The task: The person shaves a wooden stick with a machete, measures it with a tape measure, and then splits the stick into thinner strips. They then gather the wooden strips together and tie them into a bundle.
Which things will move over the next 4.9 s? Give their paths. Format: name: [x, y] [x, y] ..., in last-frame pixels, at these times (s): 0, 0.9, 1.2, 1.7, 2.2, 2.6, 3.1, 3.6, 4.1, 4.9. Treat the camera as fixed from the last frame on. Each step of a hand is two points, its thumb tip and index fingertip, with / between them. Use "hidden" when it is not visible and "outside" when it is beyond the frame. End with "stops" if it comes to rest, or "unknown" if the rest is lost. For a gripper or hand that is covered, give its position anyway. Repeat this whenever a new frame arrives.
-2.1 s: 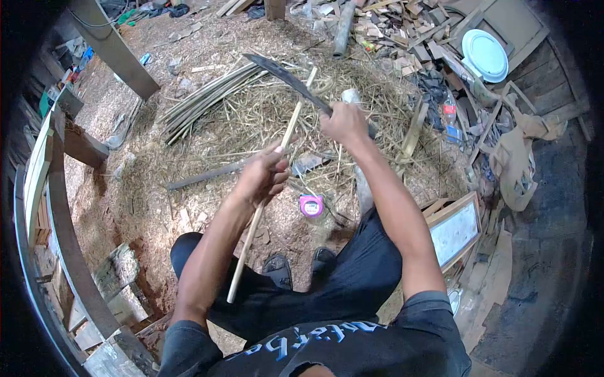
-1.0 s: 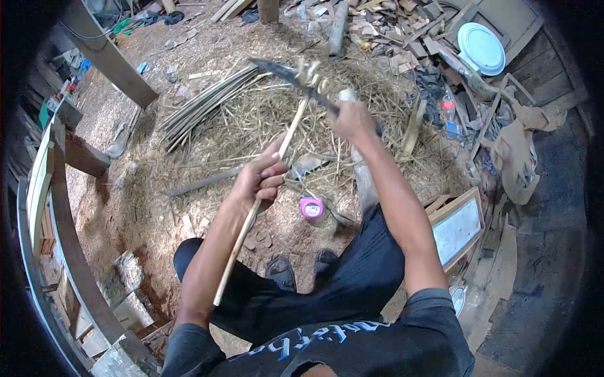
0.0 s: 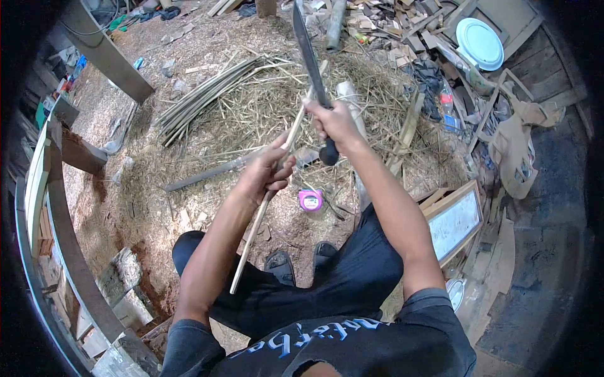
machete with black handle: [316, 80] [295, 88] [308, 85] [335, 68] [334, 73] [317, 75] [322, 78] [257, 134] [254, 141] [261, 137]
thin pale bamboo strip: [275, 174] [272, 144] [279, 153] [279, 159] [274, 135] [281, 135] [294, 148] [259, 136] [260, 140] [264, 141]
left hand: [287, 150]/[290, 132] [273, 140]/[285, 136] [280, 145]/[293, 144] [277, 154]/[293, 156] [275, 139]/[283, 135] [284, 148]/[287, 142] [291, 153]/[304, 153] [275, 145]/[270, 122] [279, 147]/[278, 141] [278, 173]/[268, 165]
right hand: [306, 104]/[311, 117] [318, 111]/[322, 114] [325, 105]/[329, 107] [346, 90]/[346, 92] [328, 96]/[330, 107] [298, 106]/[299, 108] [302, 106]/[303, 110] [283, 150]/[295, 147] [286, 148]/[298, 140] [294, 133]/[302, 132]

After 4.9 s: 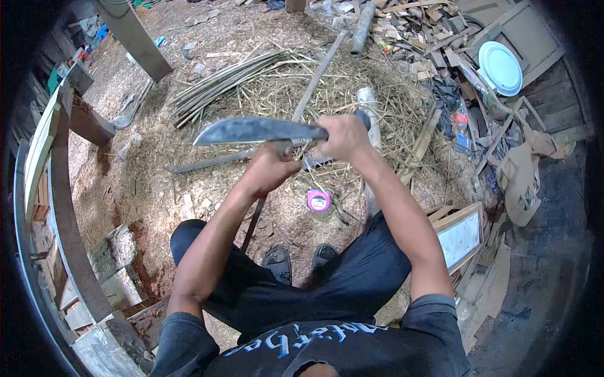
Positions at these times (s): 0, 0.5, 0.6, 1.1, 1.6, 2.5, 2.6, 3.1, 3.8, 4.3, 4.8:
machete with black handle: [283, 130] [382, 78] [387, 82] [349, 78] [349, 82] [351, 72] [349, 70] [376, 70] [378, 74] [392, 66] [376, 112]
thin pale bamboo strip: [286, 135] [293, 136] [291, 133] [294, 133] [297, 137] [327, 129] [327, 129] [330, 129] [333, 128] [305, 109] [275, 75]
left hand: [296, 169]/[287, 160] [307, 166]/[295, 159] [307, 155]/[294, 154] [278, 116]/[308, 135] [283, 117]/[313, 136] [321, 154]/[321, 162] [323, 158]/[316, 166] [319, 167]/[314, 168] [317, 172]/[327, 168] [288, 123]/[285, 112] [251, 62]/[270, 66]
right hand: [317, 131]/[325, 131] [369, 95]/[369, 104] [371, 90]/[371, 101] [341, 102]/[344, 109] [341, 105]/[344, 111] [336, 102]/[337, 111] [336, 103]/[335, 110] [352, 97]/[345, 88] [352, 93]/[349, 88] [364, 64]/[363, 71] [365, 97]/[364, 106]

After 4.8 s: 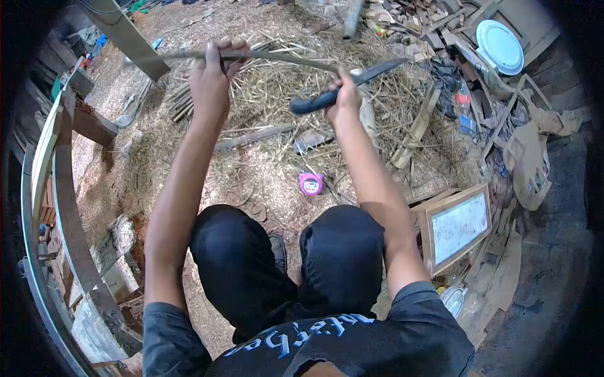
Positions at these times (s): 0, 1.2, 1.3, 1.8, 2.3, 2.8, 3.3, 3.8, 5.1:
machete with black handle: [354, 82] [329, 120] [328, 109] [319, 116] [325, 153] [315, 113] [319, 142] [331, 152] [329, 138]
thin pale bamboo strip: [241, 54] [313, 76] [317, 77] [307, 76] [300, 76] [308, 84] [305, 84] [310, 89] [277, 102]
left hand: [210, 42]/[232, 44] [298, 19]/[301, 48] [300, 20]/[305, 52] [286, 21]/[292, 53] [275, 25]/[285, 53] [300, 37]/[306, 56] [294, 35]/[296, 59] [308, 95]/[319, 93] [273, 111]/[270, 116]
right hand: [341, 68]/[341, 77] [331, 134]/[331, 135] [329, 120]/[331, 116] [323, 130]/[322, 129] [326, 161]/[326, 155] [319, 119]/[315, 116] [320, 155]/[322, 156] [334, 163]/[334, 157] [334, 153]/[335, 143]

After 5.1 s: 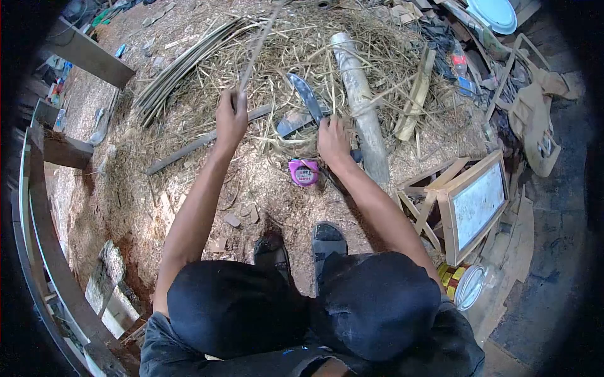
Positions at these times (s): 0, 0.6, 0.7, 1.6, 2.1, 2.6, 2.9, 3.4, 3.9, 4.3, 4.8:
thin pale bamboo strip: [245, 80] [300, 118] [301, 119] [312, 126] [312, 126] [312, 126] [311, 124] [324, 126] stops
pink tape measure: [303, 172] [303, 172] [303, 172] [301, 171] [301, 172] [338, 155] [382, 136] [425, 139] [421, 132] [418, 135] [416, 137]
left hand: [242, 93]/[241, 99] [283, 124]/[282, 118] [286, 123]/[284, 117] [283, 174]/[280, 164] [288, 168]/[288, 157] [250, 146]/[249, 145] [233, 132]/[228, 132] stops
right hand: [326, 132]/[326, 120] [320, 121]/[316, 108] [321, 122]/[317, 112] [305, 185]/[304, 170] [303, 186]/[301, 160] [328, 174]/[335, 143] [375, 132]/[385, 125] [431, 134]/[437, 135] [424, 128]/[435, 129] [419, 130]/[432, 128] [404, 131]/[427, 127]

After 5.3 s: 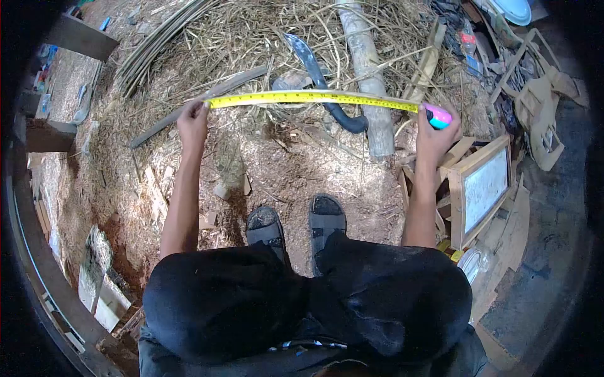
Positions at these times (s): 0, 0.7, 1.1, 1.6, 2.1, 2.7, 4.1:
thin pale bamboo strip: [316, 91] [295, 102] [296, 102] [289, 104] [289, 104] [262, 101] [86, 29]
pink tape measure: [436, 117] [416, 121] [419, 119] [340, 138] [304, 160] [312, 164] [312, 164]
left hand: [205, 103]/[200, 102] [191, 117]/[188, 112] [188, 116]/[183, 111] [256, 143]/[254, 137] [257, 138]/[257, 130] [225, 117]/[230, 100] [60, 76]/[63, 72]
right hand: [422, 108]/[449, 110] [404, 116]/[424, 114] [405, 115]/[428, 114] [323, 145]/[350, 128] [296, 167]/[309, 146] [304, 99]/[295, 90] outside

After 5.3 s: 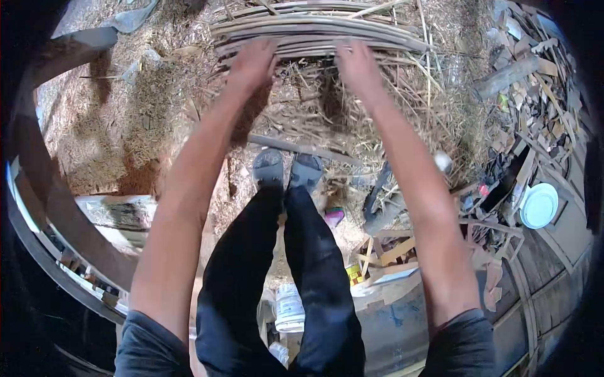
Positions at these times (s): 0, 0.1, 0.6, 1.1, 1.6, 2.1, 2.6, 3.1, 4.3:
wide grey-brown bamboo slat: [294, 147] [294, 147] [290, 146] [320, 158] [381, 236] [380, 292] [395, 289] [446, 294] [409, 276]
left hand: [271, 58]/[274, 46] [278, 93]/[280, 81] [277, 148]/[282, 141] [301, 170]/[314, 157] [368, 247]/[379, 240] [385, 307]/[387, 299] [384, 297]/[391, 288] [426, 301]/[433, 292] [431, 298]/[439, 291]
right hand: [344, 56]/[339, 44] [333, 96]/[327, 83] [322, 156]/[318, 146] [363, 186]/[363, 173] [411, 263]/[415, 251] [399, 305]/[400, 300] [409, 317]/[417, 311] [455, 326]/[462, 312] [424, 288]/[429, 278]

